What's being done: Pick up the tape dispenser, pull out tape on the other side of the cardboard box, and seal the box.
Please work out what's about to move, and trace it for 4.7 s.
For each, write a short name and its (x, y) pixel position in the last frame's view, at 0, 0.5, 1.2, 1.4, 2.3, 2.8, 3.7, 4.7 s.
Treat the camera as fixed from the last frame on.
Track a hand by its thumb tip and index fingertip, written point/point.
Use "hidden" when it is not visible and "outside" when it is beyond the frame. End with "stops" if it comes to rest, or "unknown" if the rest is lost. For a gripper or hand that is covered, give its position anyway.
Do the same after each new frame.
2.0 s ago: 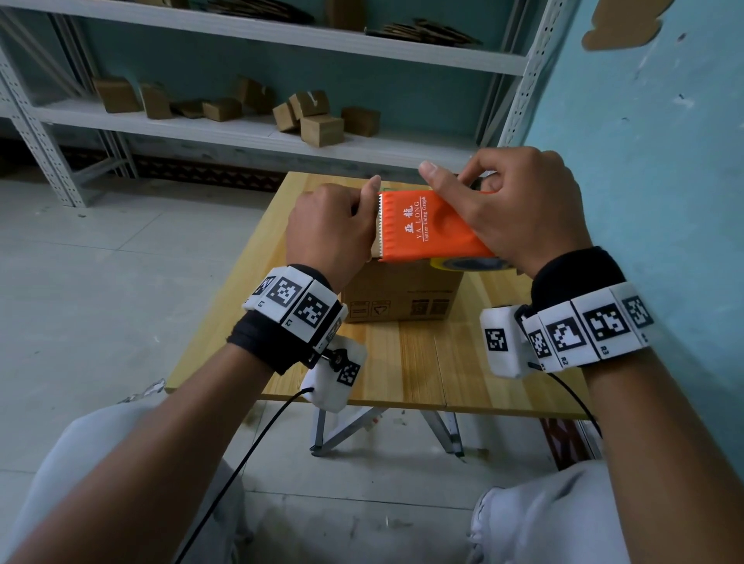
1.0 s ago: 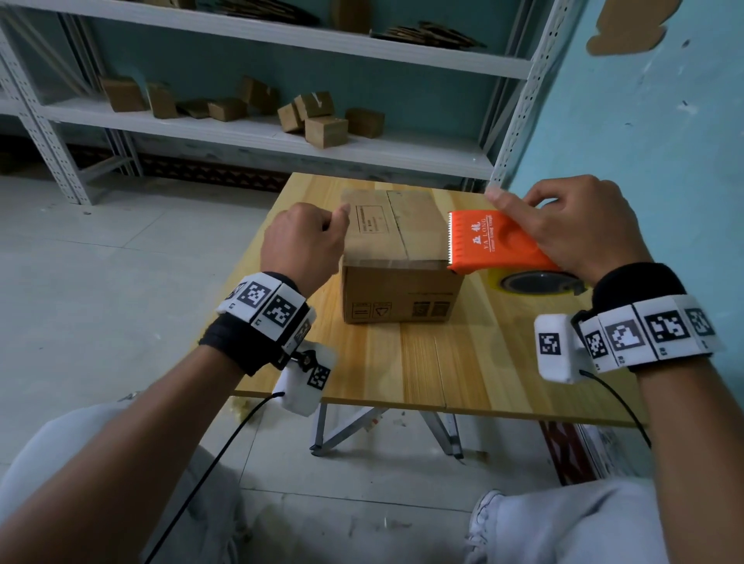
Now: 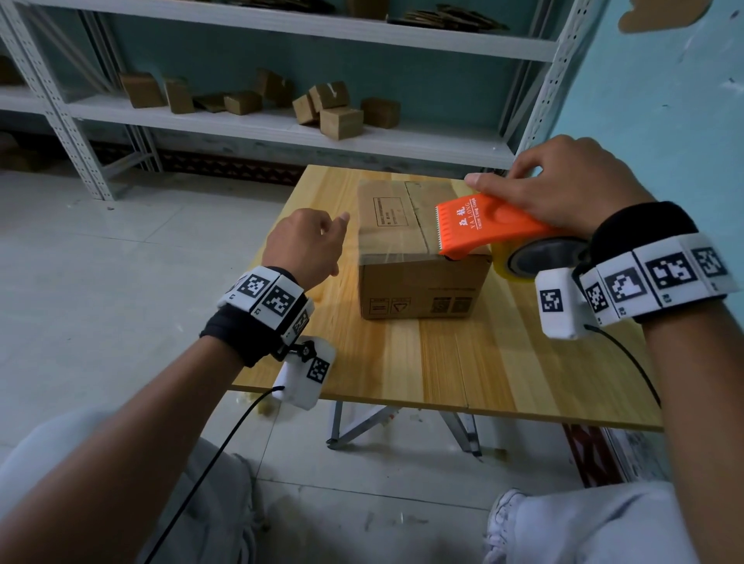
orange tape dispenser with tape roll: (511, 231) (511, 232) (509, 236) (509, 238) (507, 239) (508, 238) (519, 219) (516, 216)
left hand: (344, 207)/(336, 245) (345, 211)/(338, 246) (345, 217)/(338, 253) (346, 217)/(338, 254) (329, 214)/(338, 260) (375, 202)/(383, 191) (399, 229)/(405, 211) (361, 216)/(363, 262)
right hand: (463, 173)/(502, 192) (461, 175)/(505, 192) (458, 182)/(502, 199) (460, 184)/(503, 199) (453, 192)/(501, 210) (453, 191)/(502, 208) (460, 167)/(511, 191) (459, 169)/(499, 191)

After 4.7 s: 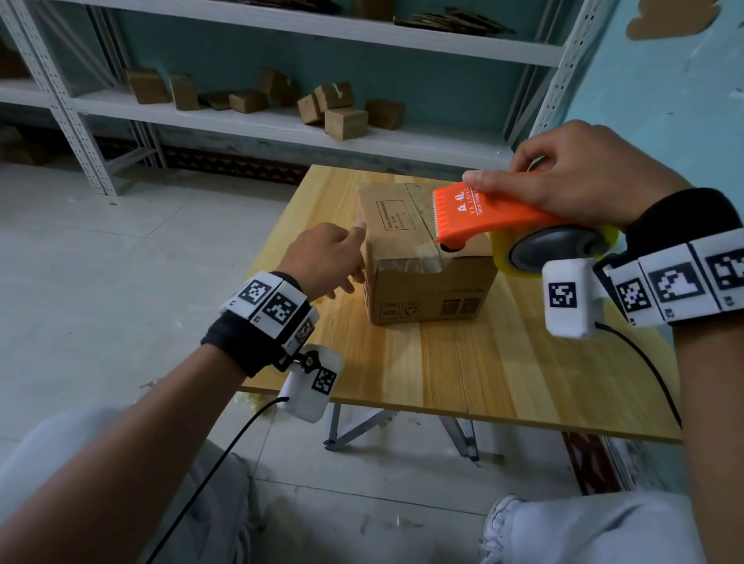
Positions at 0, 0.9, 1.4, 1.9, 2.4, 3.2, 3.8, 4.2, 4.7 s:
orange tape dispenser with tape roll: (522, 222) (523, 225) (516, 229) (513, 236) (510, 238) stops
left hand: (365, 218)/(366, 264) (347, 212)/(347, 239) (346, 217)/(341, 246) (349, 225)/(341, 253) (351, 229)/(342, 257) (356, 229)/(348, 257) (358, 208)/(358, 200) (387, 225)/(390, 202) (410, 232)/(404, 210)
right hand: (466, 173)/(505, 196) (465, 178)/(502, 194) (454, 189)/(498, 197) (449, 200)/(495, 205) (448, 207)/(492, 211) (445, 209)/(487, 218) stops

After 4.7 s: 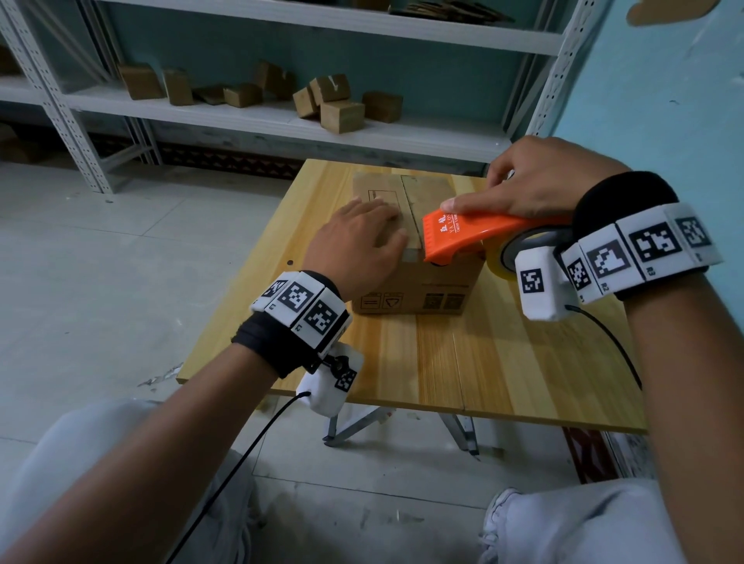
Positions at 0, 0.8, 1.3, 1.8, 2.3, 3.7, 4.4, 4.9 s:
orange tape dispenser with tape roll: (503, 234) (503, 234) (503, 234) (501, 235) (480, 245) (480, 247) (488, 248) (492, 250)
brown cardboard box: (413, 245) (415, 245) (415, 245) (408, 245) (383, 254) (386, 254) stops
left hand: (404, 226)/(398, 203) (418, 225)/(421, 203) (425, 228)/(426, 197) (419, 233)/(423, 208) (391, 246)/(399, 217) (391, 256)/(404, 222) (390, 250)/(400, 219) (396, 248)/(406, 223)
right hand: (440, 203)/(485, 213) (439, 204)/(485, 209) (438, 203)/(485, 209) (447, 198)/(480, 207) (430, 212)/(457, 211) (434, 215)/(460, 218) (451, 216)/(469, 221) (455, 216)/(473, 221)

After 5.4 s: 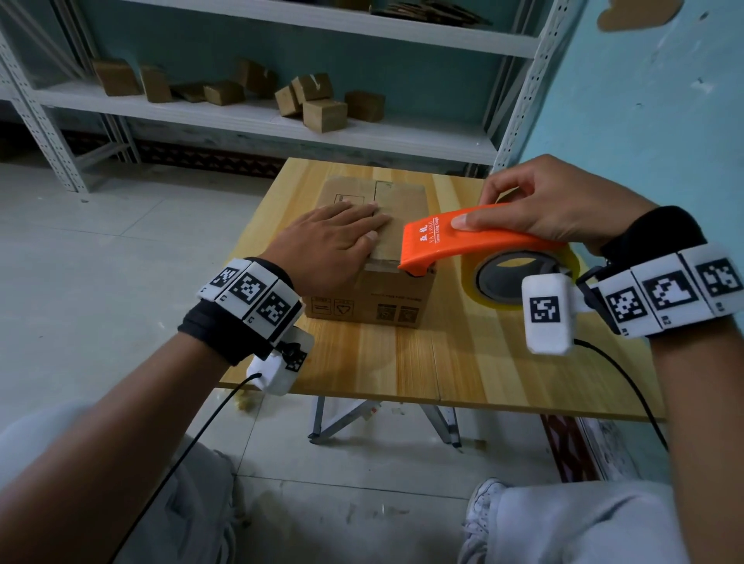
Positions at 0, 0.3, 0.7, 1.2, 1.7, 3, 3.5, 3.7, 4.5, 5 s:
left hand: (372, 237)/(383, 212) (378, 222)/(392, 208) (387, 232)/(399, 212) (394, 235)/(409, 208) (399, 237)/(407, 215) (411, 244)/(411, 213) (401, 243)/(413, 210) (401, 244)/(413, 211) (403, 249)/(416, 218) (403, 252)/(418, 219)

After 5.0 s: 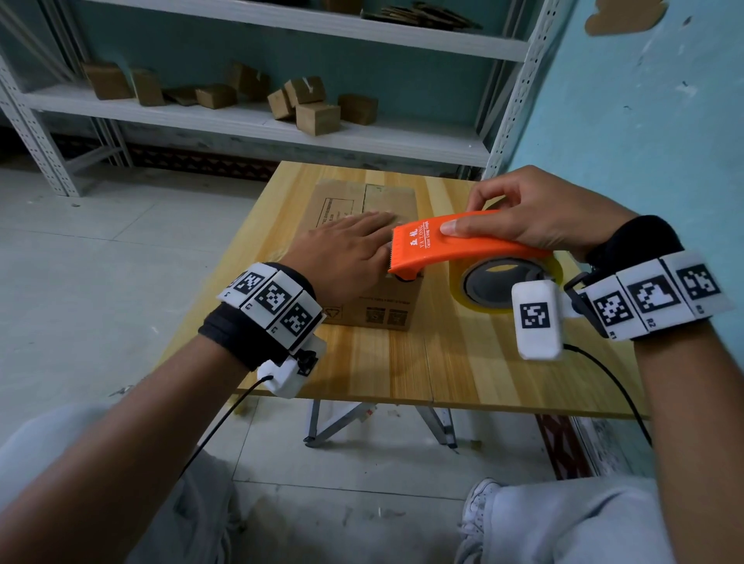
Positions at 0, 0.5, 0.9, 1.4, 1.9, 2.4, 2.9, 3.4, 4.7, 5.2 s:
orange tape dispenser with tape roll: (477, 255) (478, 255) (480, 256) (481, 257) (482, 258) (483, 259) (485, 261) (488, 261) (521, 271) (519, 273)
left hand: (394, 255)/(409, 222) (395, 251)/(409, 220) (395, 256)/(409, 222) (397, 258)/(409, 224) (395, 253)/(410, 220) (397, 251)/(408, 221) (399, 256)/(408, 224) (400, 249)/(408, 220) (402, 244)/(414, 220) (420, 233)/(420, 223)
right hand: (441, 222)/(459, 226) (443, 223)/(460, 226) (446, 222)/(461, 225) (445, 223)/(462, 228) (448, 225)/(464, 230) (450, 226)/(463, 230) (455, 226)/(464, 231) (458, 227)/(467, 231) (492, 236)/(500, 245) (490, 237)/(498, 247)

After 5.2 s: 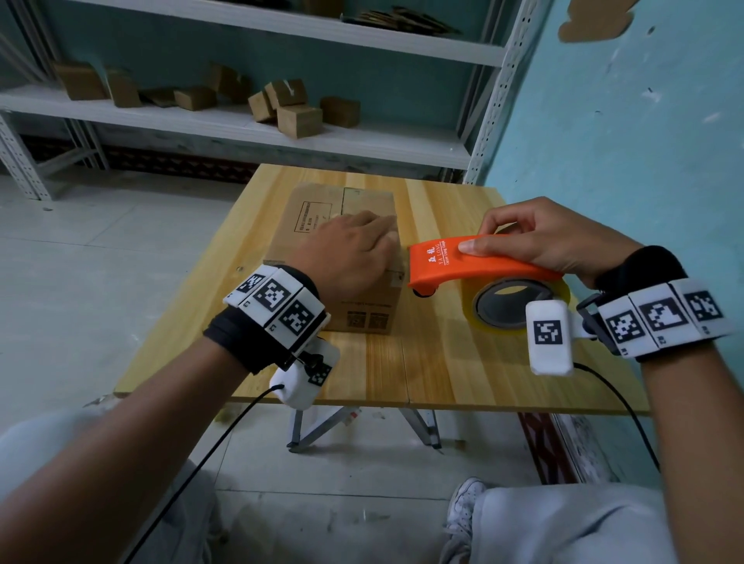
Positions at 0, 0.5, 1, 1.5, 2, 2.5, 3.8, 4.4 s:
orange tape dispenser with tape roll: (489, 273) (464, 272) (458, 276) (461, 275) (470, 275) (477, 282) (465, 291) (468, 270)
brown cardboard box: (334, 257) (314, 257) (309, 255) stops
left hand: (393, 235)/(394, 225) (370, 251)/(374, 230) (373, 262)/(377, 232) (376, 261)/(380, 228) (376, 269)/(376, 236) (376, 266)/(379, 232) (376, 259)/(381, 227) (377, 258)/(382, 229)
right hand: (461, 238)/(470, 248) (433, 238)/(445, 245) (431, 239)/(435, 245) (433, 243)/(439, 248) (445, 243)/(449, 251) (448, 252)/(454, 257) (427, 270)/(443, 271) (414, 262)/(434, 250)

